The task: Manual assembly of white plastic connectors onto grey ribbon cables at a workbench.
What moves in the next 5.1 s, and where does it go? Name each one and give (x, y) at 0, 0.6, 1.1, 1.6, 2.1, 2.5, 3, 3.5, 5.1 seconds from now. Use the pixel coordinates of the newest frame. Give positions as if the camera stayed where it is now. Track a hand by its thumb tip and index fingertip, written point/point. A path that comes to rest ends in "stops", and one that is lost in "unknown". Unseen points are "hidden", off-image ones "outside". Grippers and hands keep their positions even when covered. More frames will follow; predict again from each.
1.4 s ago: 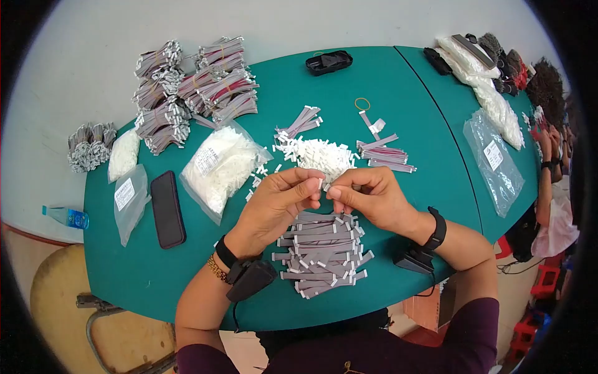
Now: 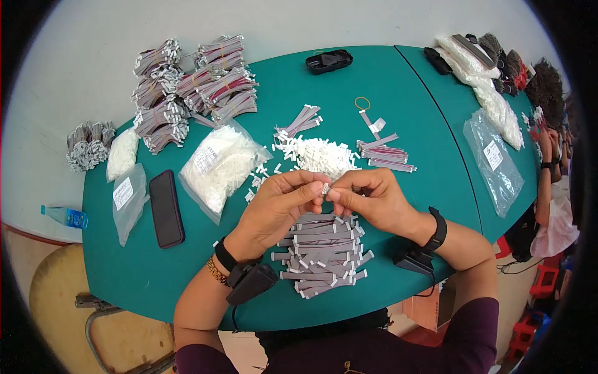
left hand: (318, 186)/(329, 181) (317, 185)/(329, 182) (318, 186)/(330, 182) (318, 188)/(330, 183) (325, 192)/(331, 184) (327, 192)/(332, 185) (317, 176)/(329, 181) (326, 188)/(320, 203) (323, 178)/(317, 199)

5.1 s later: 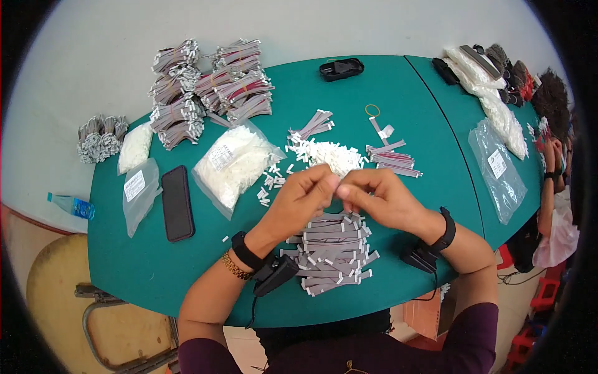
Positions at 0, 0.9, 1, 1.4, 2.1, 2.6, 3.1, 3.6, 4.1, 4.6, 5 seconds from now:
grey ribbon cable: hidden (342, 167) (347, 170) (343, 171) (328, 174) (378, 160) (385, 158) hidden hidden hidden hidden
grey ribbon cable: hidden hidden hidden hidden hidden hidden hidden (385, 151) (378, 158) (358, 191) (350, 190)
small white plastic connector: hidden hidden hidden hidden hidden hidden hidden (303, 178) (317, 180) (333, 183) (339, 180)
left hand: (333, 177)/(327, 197) (307, 158)/(316, 178) (310, 160)/(317, 180) (305, 159)/(311, 180) (301, 145)/(302, 173) (328, 176)/(320, 185) (306, 182)/(306, 174) (305, 184)/(305, 178) (309, 179)/(308, 176) (332, 180)/(338, 175) (337, 181)/(336, 176)
right hand: (344, 185)/(343, 196) (323, 325)/(290, 309) (322, 326)/(289, 309) (318, 320)/(290, 306) (354, 170)/(347, 174) (376, 176)/(378, 168) (393, 161)/(393, 157) (393, 159)/(397, 157) (384, 164)/(378, 161) (356, 180)/(347, 187) (345, 184)/(338, 190)

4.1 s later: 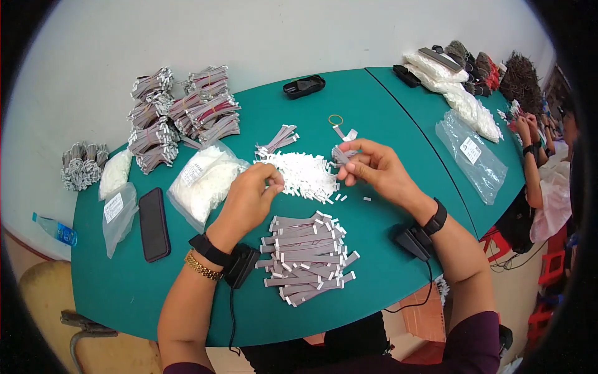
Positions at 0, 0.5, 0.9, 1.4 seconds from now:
grey ribbon cable: (344, 158) (326, 190) (319, 191) (324, 198)
small white plastic connector: (286, 188) (301, 186) (306, 183) (313, 186)
left hand: (279, 189)/(278, 187) (299, 183)/(305, 178) (304, 183)/(304, 180) (310, 188)/(310, 187)
right hand: (351, 163)/(344, 161) (322, 178)/(315, 188) (313, 185)/(307, 193) (320, 190)/(313, 197)

